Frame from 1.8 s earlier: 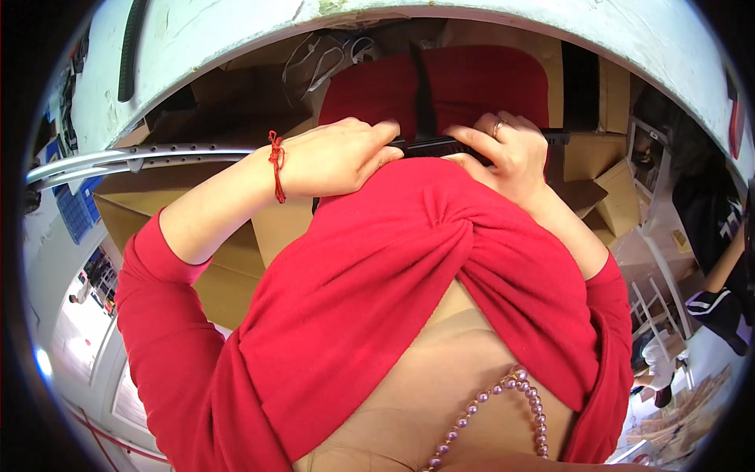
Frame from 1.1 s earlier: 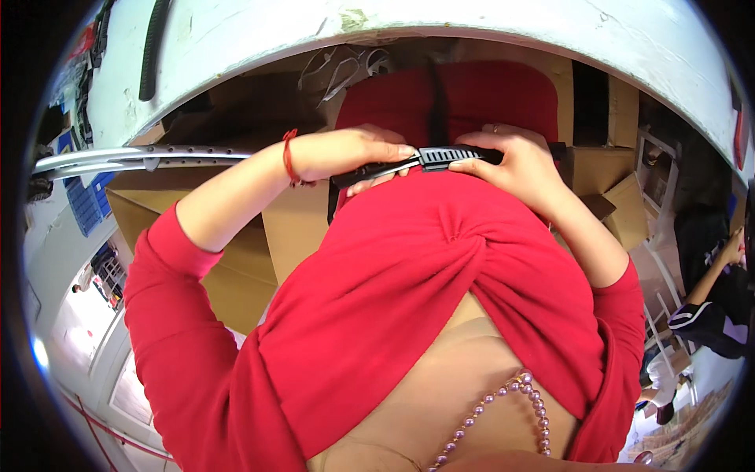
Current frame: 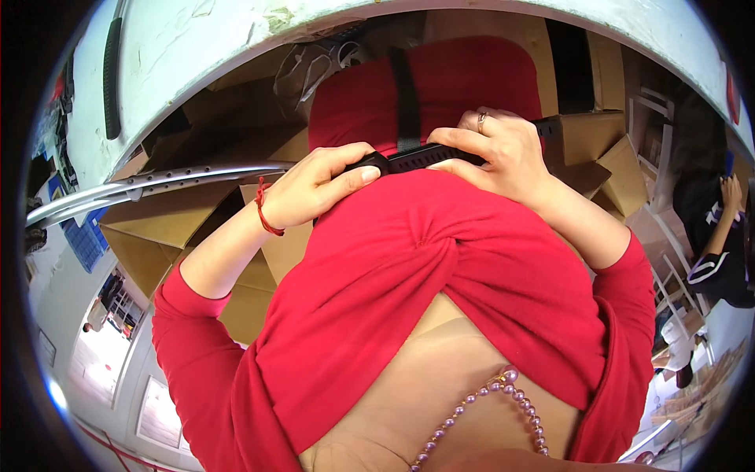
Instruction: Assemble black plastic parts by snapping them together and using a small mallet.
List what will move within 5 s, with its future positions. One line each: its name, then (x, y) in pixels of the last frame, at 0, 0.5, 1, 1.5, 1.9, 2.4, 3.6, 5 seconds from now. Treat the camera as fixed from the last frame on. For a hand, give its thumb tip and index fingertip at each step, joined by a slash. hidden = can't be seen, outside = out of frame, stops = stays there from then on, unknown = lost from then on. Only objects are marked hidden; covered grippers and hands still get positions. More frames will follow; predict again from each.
long black slotted plastic rail: (466, 147) (480, 142) (473, 140) (470, 137) (468, 134) (497, 135) outside outside
short black plastic end piece: (368, 164) (372, 168) (377, 156) (380, 151) (381, 147) (378, 162) outside hidden
left hand: (373, 174)/(373, 176) (378, 179)/(371, 169) (383, 171)/(365, 159) (390, 162)/(372, 156) (393, 159)/(372, 152) (385, 176)/(375, 160) outside unknown
right hand: (439, 166)/(438, 137) (446, 165)/(440, 139) (440, 157)/(438, 133) (440, 153)/(444, 129) (441, 148)/(443, 124) (449, 155)/(448, 139) outside outside

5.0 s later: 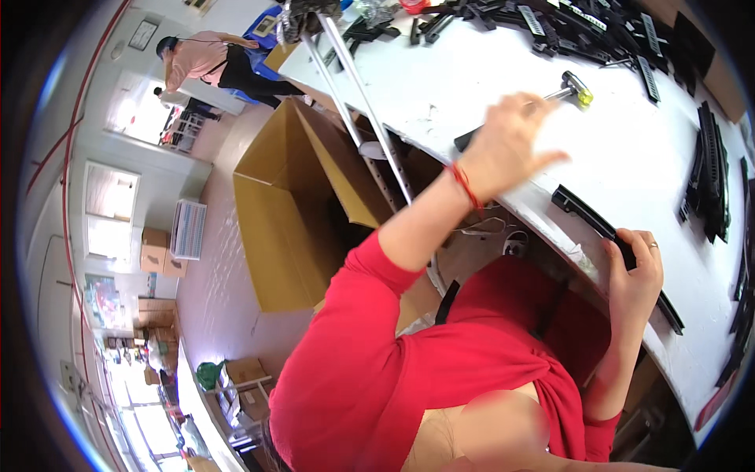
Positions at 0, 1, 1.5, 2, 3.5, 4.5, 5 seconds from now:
small mallet with yellow tip: (547, 99) (541, 205) (501, 159) (552, 114) hidden hidden hidden
long black slotted plastic rail: (623, 250) (641, 276) (645, 275) (654, 291) hidden hidden hidden
short black plastic end piece: hidden (572, 200) (578, 196) (596, 224) hidden hidden hidden
left hand: (564, 160)/(555, 106) (473, 226)/(507, 202) (471, 211)/(490, 175) (525, 132)/(548, 102) unknown
right hand: (610, 243)/(620, 236) (599, 231)/(609, 227) (600, 226)/(610, 219) (636, 282)/(646, 272) (723, 171)/(729, 173) (721, 167)/(729, 168) (724, 172)/(731, 174)

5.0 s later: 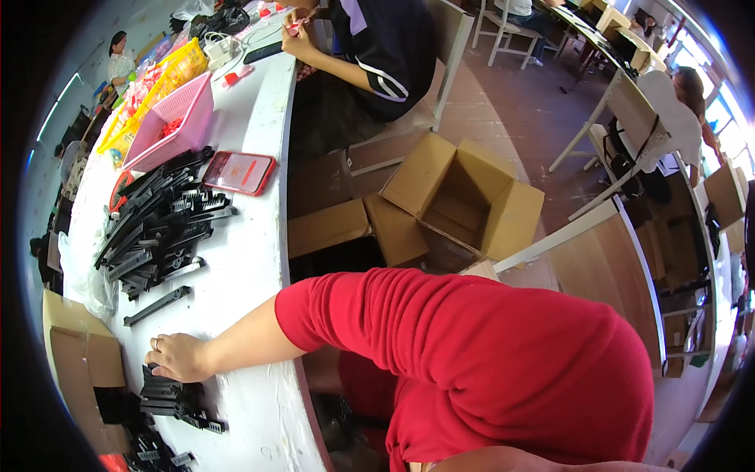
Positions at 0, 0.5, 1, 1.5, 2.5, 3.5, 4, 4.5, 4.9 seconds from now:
long black slotted plastic rail: hidden hidden hidden (168, 397) (262, 455) (272, 423) (278, 426) (275, 431) (275, 414)
right hand: (158, 374)/(152, 360) (158, 374)/(152, 360) (151, 338)/(145, 333) (190, 408)/(164, 385) (257, 424)/(215, 414) (283, 430)/(267, 435) (290, 443)/(286, 442) (289, 451)/(284, 444) (286, 422)/(271, 432)

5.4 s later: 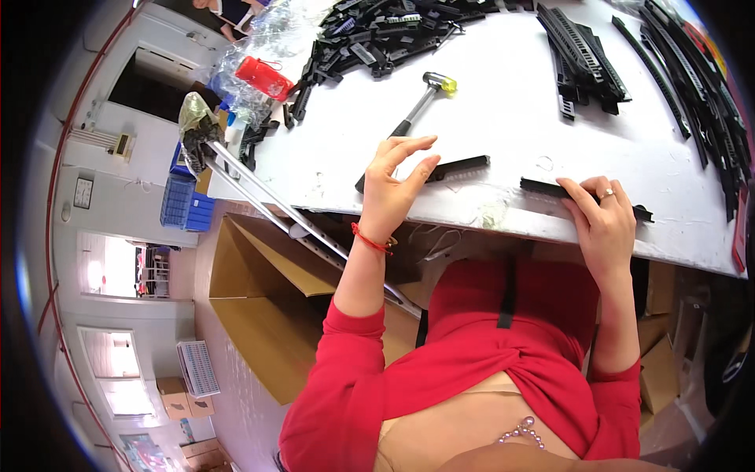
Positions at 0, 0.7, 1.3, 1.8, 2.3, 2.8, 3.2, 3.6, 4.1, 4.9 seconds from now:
small mallet with yellow tip: (406, 125) (406, 125) (406, 125) (406, 125) (406, 125) (406, 125) (406, 125) (373, 150) (425, 194) (391, 121)
long black slotted plastic rail: (586, 198) (581, 193) (575, 192) (569, 193) (570, 183) (563, 181) (565, 185) (568, 190) (568, 189) (686, 100)
short black plastic end piece: (454, 169) (454, 169) (464, 169) (473, 177) (459, 175) (463, 176) (465, 172) (463, 172) (467, 170) (643, 38)
left hand: (435, 161)/(431, 141) (411, 141)/(424, 134) (456, 172)/(463, 155) (466, 182)/(474, 166) (468, 174)/(474, 158) (480, 176)/(486, 158) (444, 153)/(438, 124) (362, 183)/(351, 161) (393, 229)/(401, 201) (387, 151)/(387, 121)
right hand: (567, 199)/(565, 179) (563, 196)/(560, 177) (549, 195)/(551, 178) (544, 192)/(546, 181) (517, 189)/(517, 169) (520, 186)/(518, 167) (510, 182)/(515, 165) (502, 184)/(506, 171) (501, 181)/(505, 170) (653, 67)/(652, 66)

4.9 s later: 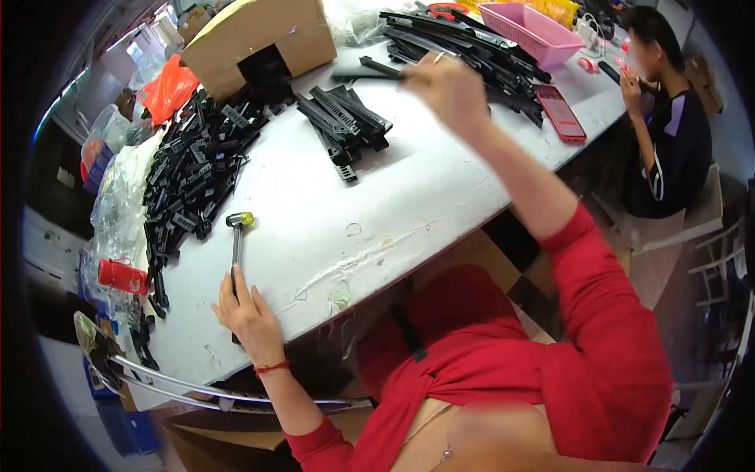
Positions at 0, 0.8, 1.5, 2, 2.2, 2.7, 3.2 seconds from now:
long black slotted plastic rail: hidden (362, 107) (368, 144) (382, 225) (388, 230) (391, 232) (395, 244)
left hand: (248, 292)/(234, 268) (245, 292)/(236, 276) (243, 295)/(236, 280) (240, 290)/(234, 275) (242, 290)/(235, 273) (224, 175)/(220, 172) (208, 203)/(201, 190)
right hand: (405, 82)/(405, 81) (339, 99)/(358, 96) (388, 159)/(376, 140) (383, 233)/(365, 222) (386, 241)/(373, 231) (375, 255)/(358, 223) (390, 256)/(368, 249)

